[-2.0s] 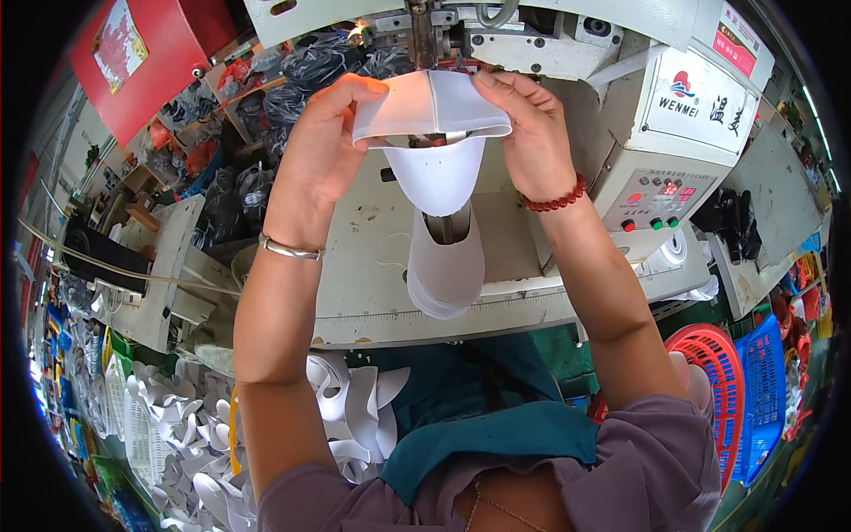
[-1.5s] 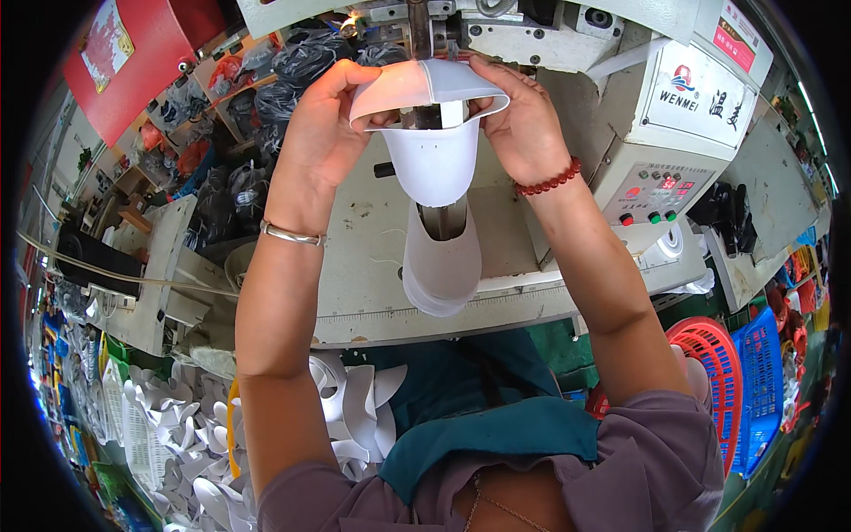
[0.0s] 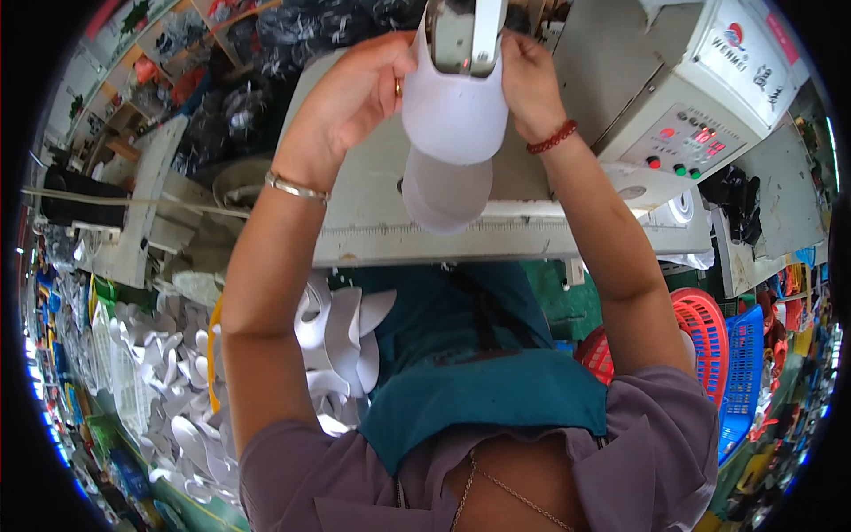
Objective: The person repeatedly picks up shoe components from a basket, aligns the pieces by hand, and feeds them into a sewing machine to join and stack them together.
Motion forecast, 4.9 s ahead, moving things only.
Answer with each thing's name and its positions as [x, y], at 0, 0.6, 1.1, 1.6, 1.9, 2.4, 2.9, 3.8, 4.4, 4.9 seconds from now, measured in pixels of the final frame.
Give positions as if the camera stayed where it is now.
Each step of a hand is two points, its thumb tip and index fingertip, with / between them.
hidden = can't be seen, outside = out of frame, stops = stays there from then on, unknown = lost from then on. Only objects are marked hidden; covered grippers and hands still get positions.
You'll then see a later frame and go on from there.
white shoe upper: [455, 109] [453, 168] stops
white shoe upper: hidden [351, 334] [354, 339] [381, 340] [427, 340] [431, 280] [464, 245] [498, 4] [474, 13] [472, 21]
left hand: [412, 59]/[441, 41] [360, 209]/[377, 185] [347, 314]/[328, 309] [335, 310]/[339, 309] [326, 312]/[326, 310] [416, 311]/[423, 289] [448, 264]/[456, 254] outside outside outside
right hand: [499, 25]/[481, 49] [503, 112]/[502, 99] [373, 317]/[366, 309] [410, 329]/[397, 324] [456, 318]/[440, 310] [465, 266]/[455, 249] [492, 270]/[483, 236] outside outside outside

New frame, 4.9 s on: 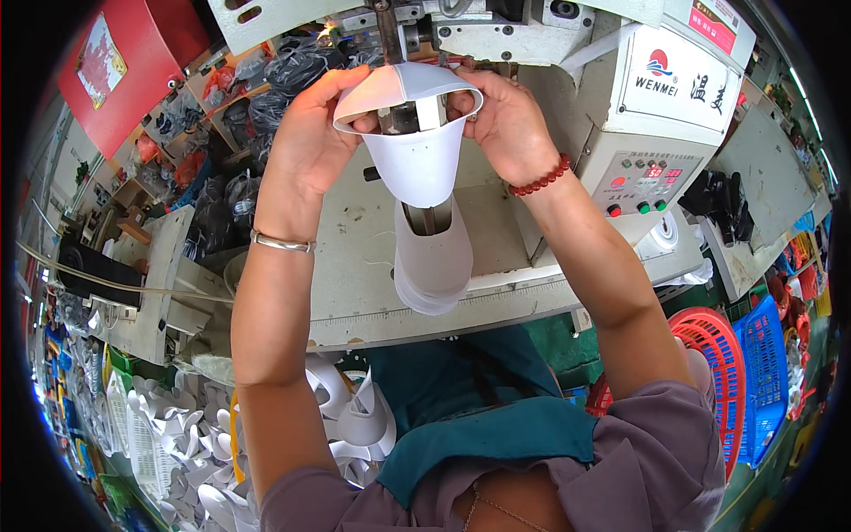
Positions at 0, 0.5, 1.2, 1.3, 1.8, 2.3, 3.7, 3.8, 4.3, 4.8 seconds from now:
white shoe upper: [414, 144] [415, 152] [420, 197] [422, 205] [425, 248] [433, 254] stops
white shoe upper: [362, 412] [362, 412] [362, 412] [362, 412] [362, 412] [365, 407] [427, 296] [425, 295] [438, 277] [459, 287]
left hand: [351, 67]/[359, 77] [349, 73]/[374, 73] [364, 156]/[395, 132] [375, 157]/[402, 134] [389, 212]/[393, 187] [373, 395]/[365, 376] [427, 306]/[424, 269] [419, 296]/[415, 257] [426, 284]/[425, 239] [444, 311]/[440, 266]
right hand: [467, 71]/[449, 73] [472, 76]/[454, 81] [451, 109]/[441, 137] [455, 115]/[442, 140] [455, 162]/[456, 167] [449, 362]/[440, 362] [451, 276]/[452, 225] [454, 282]/[451, 231] [495, 261]/[476, 250] [482, 283]/[476, 269]

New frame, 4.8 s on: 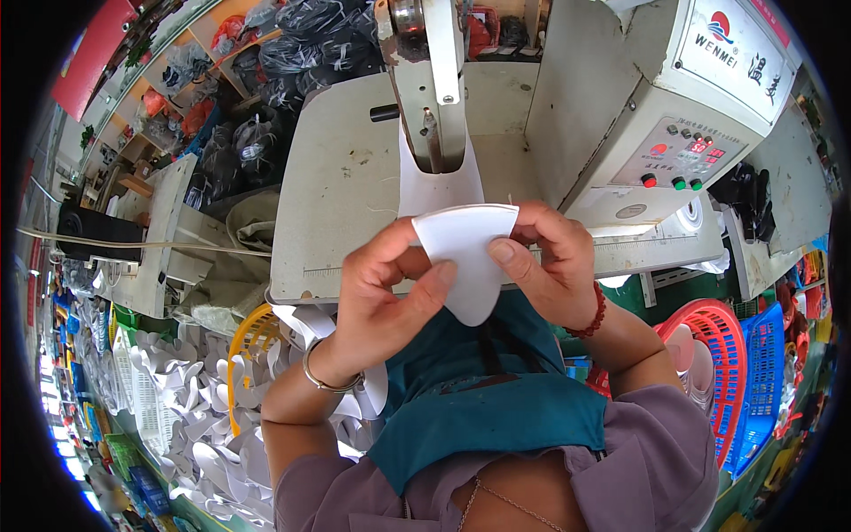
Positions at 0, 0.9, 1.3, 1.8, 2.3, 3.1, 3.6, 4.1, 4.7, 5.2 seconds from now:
white shoe upper: [467, 255] [456, 166] [418, 75] [415, 55] [417, 63] [421, 78] [427, 120] [424, 176] [428, 195] [428, 195]
left hand: [449, 273]/[448, 220] [403, 164]/[427, 163] [347, 65]/[358, 73] [328, 11]/[350, 2] outside/[355, 2] [345, 1]/[356, 21] [358, 43]/[389, 44] [388, 107]/[415, 98] [303, 291]/[305, 299] [313, 324]/[304, 335]
right hand: [495, 244]/[489, 227] [488, 143]/[458, 158] [495, 31]/[474, 52] outside/[457, 3] outside [491, 6]/[465, 12] [484, 32]/[471, 57] [490, 90]/[467, 109] [497, 190]/[494, 184] [493, 245]/[489, 235]

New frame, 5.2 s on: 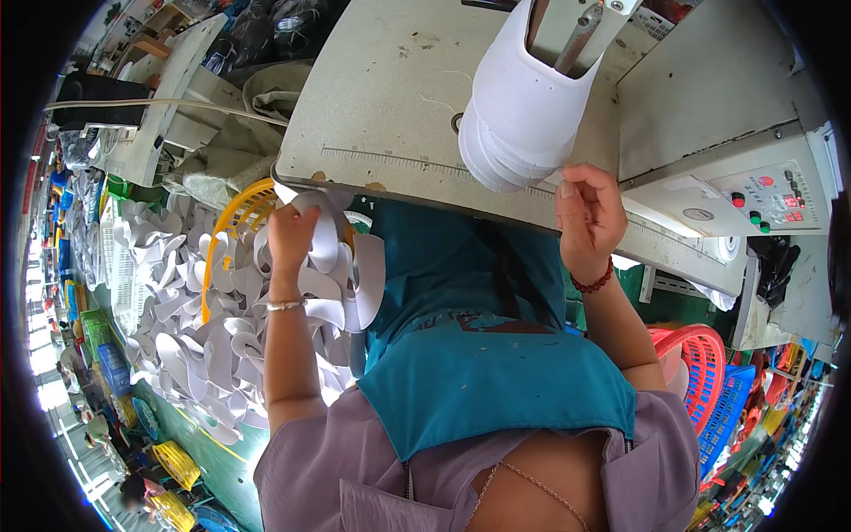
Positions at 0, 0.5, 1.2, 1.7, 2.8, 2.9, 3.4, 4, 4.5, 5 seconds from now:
white shoe upper: [319, 229] [326, 316] [237, 312] [326, 251] [573, 184] [601, 143] outside outside outside outside
white shoe upper: hidden [332, 259] [384, 273] [409, 245] stops
white shoe upper: hidden [313, 271] [393, 315] [387, 271] stops
left hand: [317, 210]/[303, 221] [321, 343]/[322, 339] [218, 305]/[215, 281] [317, 238]/[300, 229] [525, 137]/[508, 119] [597, 93]/[561, 126] unknown
right hand: [565, 185]/[567, 172] [419, 263]/[397, 209] [435, 257]/[440, 236] [458, 251]/[462, 211] [605, 152]/[581, 89] [663, 118]/[640, 33] unknown

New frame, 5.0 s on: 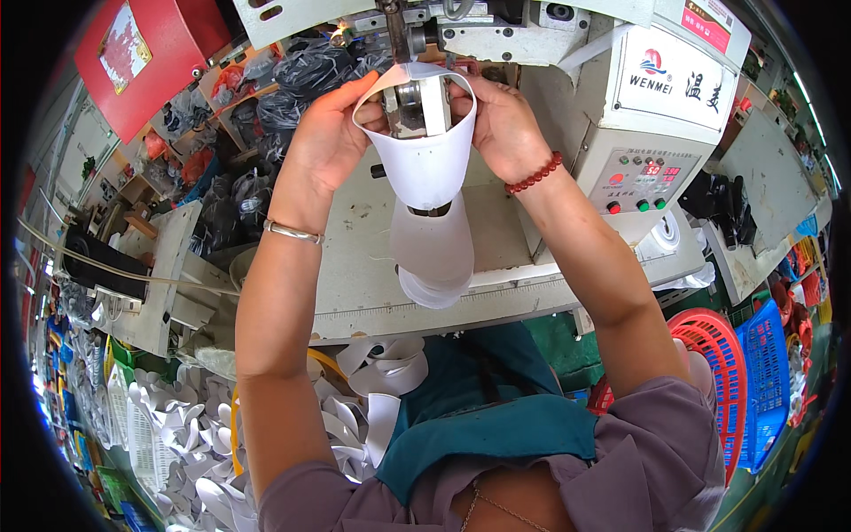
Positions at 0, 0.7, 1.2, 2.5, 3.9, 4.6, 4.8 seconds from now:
white shoe upper: [423, 152] [438, 180] [495, 183] stops
white shoe upper: [388, 364] [388, 364] [388, 364] [388, 374] [430, 367] [441, 365] [440, 363]
white shoe upper: [372, 379] [372, 379] [372, 379] [372, 379] [390, 399] [404, 402] [409, 397]
left hand: [369, 72]/[391, 77] [384, 138]/[408, 131] [366, 240]/[379, 229] [367, 386]/[365, 361] [362, 399]/[372, 392] [400, 389]/[392, 395] [404, 399]/[394, 405]
right hand: [464, 74]/[453, 85] [456, 113]/[446, 131] [438, 369]/[427, 364] [392, 386]/[383, 358] [457, 340]/[456, 340] [465, 321]/[464, 315] [465, 318]/[463, 320]

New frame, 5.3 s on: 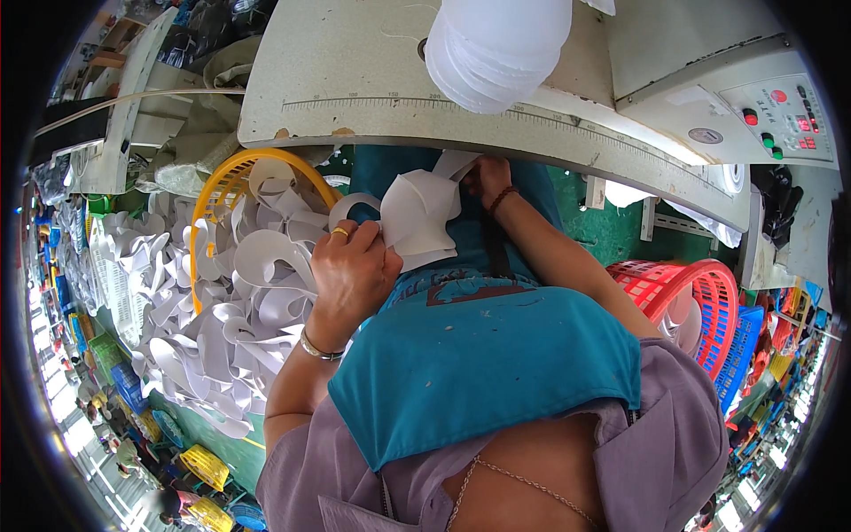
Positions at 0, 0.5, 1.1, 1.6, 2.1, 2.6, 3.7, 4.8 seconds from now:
white shoe upper: [439, 186] [433, 187] [431, 192] [437, 191] [431, 209] [490, 201] [606, 134] hidden
white shoe upper: [396, 234] [393, 226] [387, 234] [390, 228] [393, 237] [398, 217] [451, 261] [451, 261]
left hand: [385, 248]/[380, 243] [364, 240]/[369, 209] [385, 252]/[389, 234] [365, 250]/[358, 204] [390, 287]/[390, 265] [372, 225]/[353, 181] [552, 101]/[574, 79] unknown
right hand: [480, 153]/[468, 156] [463, 157]/[459, 164] [460, 176]/[456, 180] [465, 168]/[462, 164] [461, 169]/[455, 170] [480, 169]/[466, 162] [697, 150]/[664, 41] unknown

